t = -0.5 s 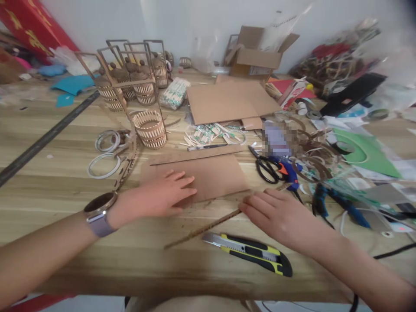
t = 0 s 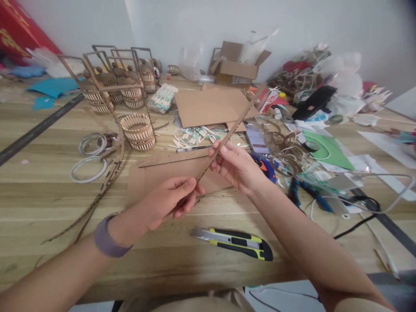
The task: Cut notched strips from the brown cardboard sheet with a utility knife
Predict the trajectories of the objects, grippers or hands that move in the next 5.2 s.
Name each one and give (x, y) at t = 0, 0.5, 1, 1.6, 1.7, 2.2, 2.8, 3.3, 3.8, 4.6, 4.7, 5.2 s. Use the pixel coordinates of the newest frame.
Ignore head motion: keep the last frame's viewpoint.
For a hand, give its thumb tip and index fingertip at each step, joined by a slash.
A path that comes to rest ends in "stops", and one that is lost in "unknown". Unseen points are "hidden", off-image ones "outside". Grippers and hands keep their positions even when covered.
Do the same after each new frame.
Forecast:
narrow corrugated cardboard strip: (224, 141) (208, 151) (186, 154) (177, 154) (175, 152) (180, 136) (183, 142) (195, 155) (192, 158) (199, 140) (200, 145) (204, 165)
yellow and black utility knife: (234, 242) (234, 242) (221, 236) (202, 188) stops
left hand: (205, 178)/(203, 198) (191, 179)/(196, 190) (185, 178)/(192, 184) (191, 184)/(189, 182) (191, 183)/(189, 182) (196, 191)/(190, 185) (197, 192)/(193, 186) (201, 205)/(203, 192) (199, 206)/(203, 193) (194, 208)/(202, 199) (195, 206)/(203, 201) (194, 209)/(196, 219)
right hand: (217, 150)/(213, 148) (208, 168)/(213, 177) (227, 240)/(216, 229) (194, 207)/(190, 211) (195, 207)/(192, 212) (196, 207)/(193, 215) (200, 211)/(200, 218) (203, 206)/(203, 212) stops

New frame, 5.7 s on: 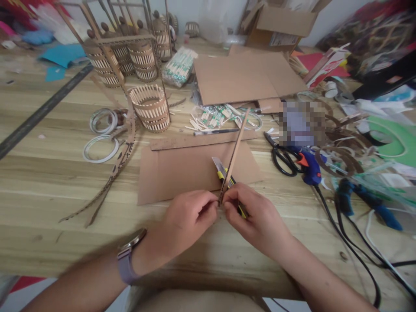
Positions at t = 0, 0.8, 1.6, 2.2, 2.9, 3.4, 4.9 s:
narrow corrugated cardboard strip: (234, 157) (219, 155) (231, 162) (233, 165) (234, 162) (233, 162) (222, 161)
left hand: (212, 203)/(218, 212) (216, 203)/(217, 211) (216, 201)/(214, 219) (222, 202)/(217, 221) (220, 204)/(212, 214) (213, 204)/(205, 212) (215, 204)/(211, 213)
right hand: (229, 201)/(227, 210) (226, 202)/(222, 204) (229, 204)/(220, 203) (235, 210)/(220, 204) (219, 199)/(218, 203) (214, 198)/(211, 203) (227, 204)/(224, 211)

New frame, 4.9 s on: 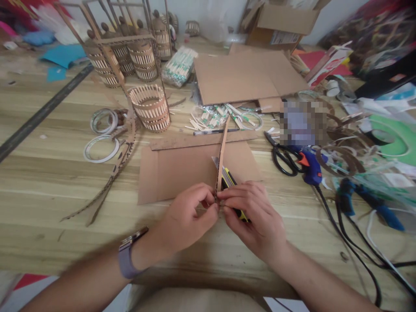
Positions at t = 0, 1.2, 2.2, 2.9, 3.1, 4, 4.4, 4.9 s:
left hand: (215, 204)/(210, 213) (220, 203)/(214, 217) (220, 205)/(224, 213) (223, 204)/(228, 210) (222, 203)/(227, 213) (223, 204)/(230, 210) (224, 201)/(231, 207) (222, 205)/(230, 215)
right hand: (226, 204)/(223, 211) (223, 204)/(224, 202) (234, 197)/(232, 201) (235, 197)/(228, 195) (236, 196)/(234, 197) (228, 201)/(227, 204) (228, 203)/(225, 207) (233, 199)/(225, 201)

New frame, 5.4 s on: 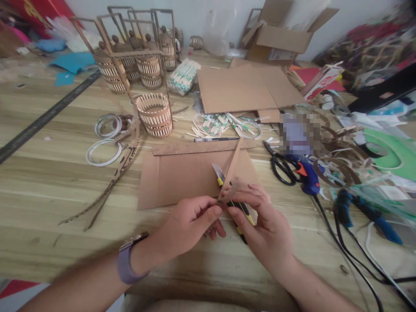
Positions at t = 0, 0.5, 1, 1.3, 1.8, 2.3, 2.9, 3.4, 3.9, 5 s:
narrow corrugated cardboard strip: (229, 175) (216, 171) (209, 171) (214, 170) (222, 171) (223, 173) (223, 175) (221, 172) (225, 178) (220, 182)
yellow and black utility knife: (234, 198) (235, 204) (250, 195) (240, 206) (232, 206) (231, 206) (229, 206) (243, 208) (257, 208) (257, 208)
left hand: (226, 206)/(228, 219) (215, 189)/(219, 201) (206, 183)/(211, 192) (206, 187)/(212, 199) (208, 189)/(211, 206) (208, 191)/(208, 211) (209, 193)/(211, 210) (207, 191)/(210, 206) (216, 201)/(218, 208) (219, 213)/(219, 227)
right hand: (230, 204)/(228, 202) (225, 196)/(228, 182) (235, 198)/(229, 180) (229, 206)/(219, 183) (228, 208)/(214, 190) (227, 209)/(214, 193) (228, 209)/(214, 196) (231, 205)/(218, 185) (226, 203)/(225, 190) (230, 205)/(226, 210)

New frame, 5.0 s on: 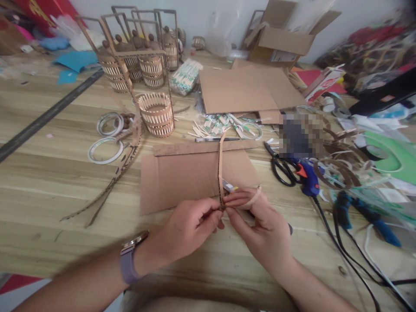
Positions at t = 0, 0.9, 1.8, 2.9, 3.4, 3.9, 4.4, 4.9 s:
left hand: (219, 212)/(219, 226) (227, 217)/(225, 215) (223, 209)/(225, 218) (221, 206)/(227, 214) (226, 210)/(229, 215) (223, 210)/(228, 220) (225, 206)/(228, 214) (226, 210)/(230, 216)

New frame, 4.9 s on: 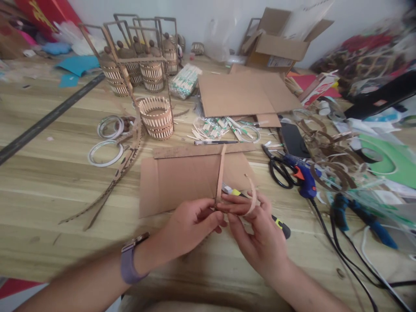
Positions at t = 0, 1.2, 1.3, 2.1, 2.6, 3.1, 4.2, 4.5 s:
narrow corrugated cardboard strip: (219, 191) (218, 191) (217, 193) (219, 193) (219, 195) (219, 196) (218, 198) (216, 200)

